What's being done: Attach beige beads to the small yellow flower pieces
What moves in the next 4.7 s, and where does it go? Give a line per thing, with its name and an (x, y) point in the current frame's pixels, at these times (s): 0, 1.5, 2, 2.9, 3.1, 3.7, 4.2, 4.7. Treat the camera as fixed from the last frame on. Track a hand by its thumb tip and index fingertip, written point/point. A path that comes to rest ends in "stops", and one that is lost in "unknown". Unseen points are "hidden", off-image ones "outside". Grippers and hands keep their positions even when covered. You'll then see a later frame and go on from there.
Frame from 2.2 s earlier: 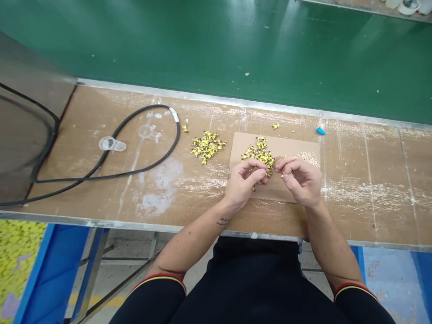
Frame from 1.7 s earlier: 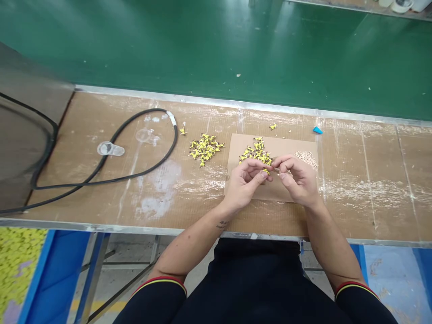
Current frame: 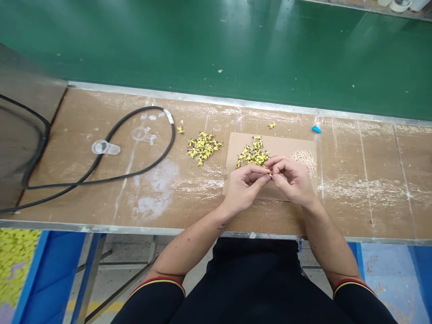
small yellow and black flower piece: (270, 175) (267, 175) (268, 179) (269, 186) (270, 188) (271, 189) (270, 193) (270, 203)
left hand: (275, 177)/(270, 176) (270, 179)/(267, 171) (209, 146)/(211, 142) (271, 188)/(262, 167) (272, 191)/(259, 170) (275, 193)/(259, 174) (276, 199)/(260, 178) (276, 204)/(262, 181)
right hand: (272, 176)/(275, 181) (309, 160)/(304, 159) (304, 164)/(299, 164) (276, 184)/(271, 181) (275, 188)/(269, 189) (274, 191)/(269, 193) (273, 193)/(268, 196) (271, 199)/(268, 201)

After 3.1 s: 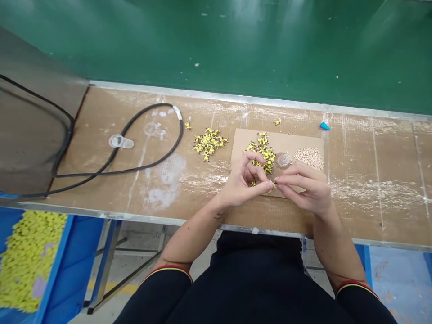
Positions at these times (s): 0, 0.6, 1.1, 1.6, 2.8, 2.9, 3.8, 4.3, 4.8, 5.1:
small yellow and black flower piece: (273, 184) (274, 184) (273, 189) (272, 198) (201, 142) (197, 139) hidden hidden hidden hidden
tiny beige bead: hidden hidden hidden hidden hidden hidden hidden hidden (305, 167) (279, 180)
left hand: (275, 187)/(263, 166) (278, 189)/(262, 170) (278, 195)/(263, 174) (279, 200)/(266, 177) (204, 139)/(203, 136) (202, 139)/(201, 135) (246, 161)/(250, 162) (243, 157)/(245, 159) (254, 168)/(262, 178) (277, 180)/(279, 184)
right hand: (278, 184)/(272, 185) (277, 187)/(272, 188) (276, 190)/(270, 192) (274, 195)/(270, 197) (325, 156)/(319, 156) (323, 156)/(320, 156) (310, 165)/(307, 168) (312, 160)/(310, 166) (305, 167)/(303, 171) (283, 181)/(278, 184)

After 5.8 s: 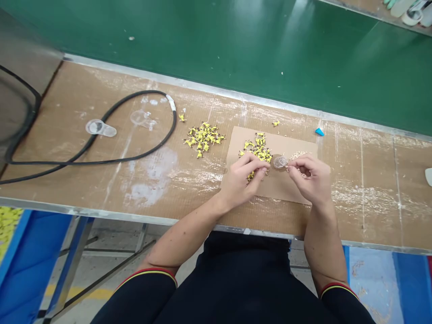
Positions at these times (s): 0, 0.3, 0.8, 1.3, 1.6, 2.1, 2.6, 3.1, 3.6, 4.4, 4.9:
small yellow and black flower piece: (267, 170) hidden hidden hidden (263, 165) (258, 165) (263, 171) (267, 176) (271, 178) stops
tiny beige bead: (287, 168) (288, 163) (287, 163) (286, 163) (286, 163) (305, 171) (296, 178) (283, 179) (273, 179) stops
left hand: (265, 169)/(271, 171) (260, 165)/(270, 166) (260, 166)/(270, 160) (260, 167)/(270, 159) (266, 170)/(267, 163) (265, 169)/(254, 162) (270, 175)/(259, 166) (272, 179)/(267, 174) (273, 182)/(266, 178) (272, 181)/(270, 179) (276, 184)/(272, 181)
right hand: (290, 167)/(287, 172) (292, 163)/(290, 168) (290, 163)/(289, 167) (289, 163)/(288, 166) (289, 164)/(288, 166) (307, 170)/(305, 174) (297, 177)/(294, 182) (284, 177)/(284, 183) (273, 179)/(274, 183) (275, 177)/(275, 183) (277, 180)/(277, 185)

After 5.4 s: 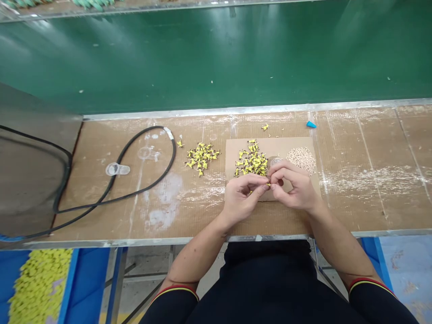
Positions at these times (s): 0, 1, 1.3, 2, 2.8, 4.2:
small yellow and black flower piece: (269, 184) (269, 184) (268, 183) (196, 152) hidden hidden
left hand: (270, 187)/(270, 186) (269, 186)/(269, 187) (267, 182)/(266, 182) (200, 155)/(200, 149) (237, 170)/(245, 169) (267, 179)/(266, 187)
right hand: (273, 184)/(275, 190) (270, 187)/(274, 190) (273, 183)/(275, 183) (300, 165)/(301, 161) (302, 159)/(300, 161) (271, 179)/(266, 181)

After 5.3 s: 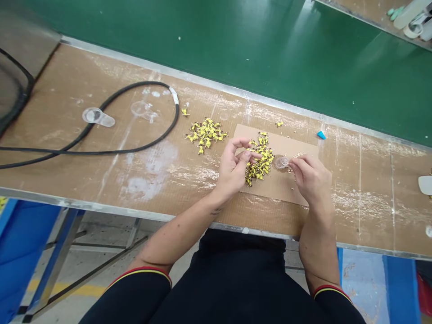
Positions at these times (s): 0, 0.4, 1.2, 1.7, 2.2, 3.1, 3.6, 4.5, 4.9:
small yellow and black flower piece: (250, 150) (250, 150) (269, 166) (275, 177) (270, 173) (273, 174) (271, 175) (272, 179) (272, 179)
tiny beige bead: (288, 163) (287, 163) (287, 173) (279, 177) (280, 178) (275, 176) hidden hidden hidden
left hand: (252, 150)/(249, 144) (250, 150)/(249, 147) (273, 169)/(269, 162) (277, 181)/(273, 175) (273, 180)/(266, 172) (276, 178)/(273, 175) (269, 177)/(270, 173) (267, 182)/(269, 169) (271, 181)/(261, 164)
right hand: (291, 163)/(288, 165) (292, 163)/(289, 168) (288, 173)/(287, 176) (280, 177)/(281, 181) (281, 177)/(283, 182) (276, 175)/(275, 180) (274, 176)/(274, 181) (272, 179)/(274, 186) (274, 180)/(273, 183)

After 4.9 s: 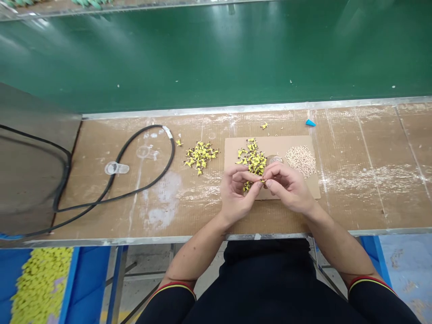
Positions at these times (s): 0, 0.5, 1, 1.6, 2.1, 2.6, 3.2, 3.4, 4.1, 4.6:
small yellow and black flower piece: (263, 182) (264, 184) (264, 186) (200, 155) hidden hidden hidden hidden hidden hidden
tiny beige bead: hidden hidden hidden hidden hidden hidden (292, 185) (280, 187) (273, 188) (269, 188)
left hand: (263, 184)/(248, 171) (263, 187)/(250, 173) (262, 190)/(253, 174) (202, 153)/(203, 152) (232, 172)/(237, 170) (240, 182)/(244, 183) (255, 187)/(260, 189) (273, 193)/(276, 190) (274, 191)/(279, 190) (267, 187)/(267, 191)
right hand: (266, 182)/(266, 186) (265, 186)/(268, 190) (266, 188)/(268, 192) (304, 157)/(304, 156) (295, 183)/(295, 187) (298, 184)/(300, 191) (296, 186)/(296, 191) (282, 189)/(283, 191) (274, 193)/(280, 186) (271, 191)/(270, 190)

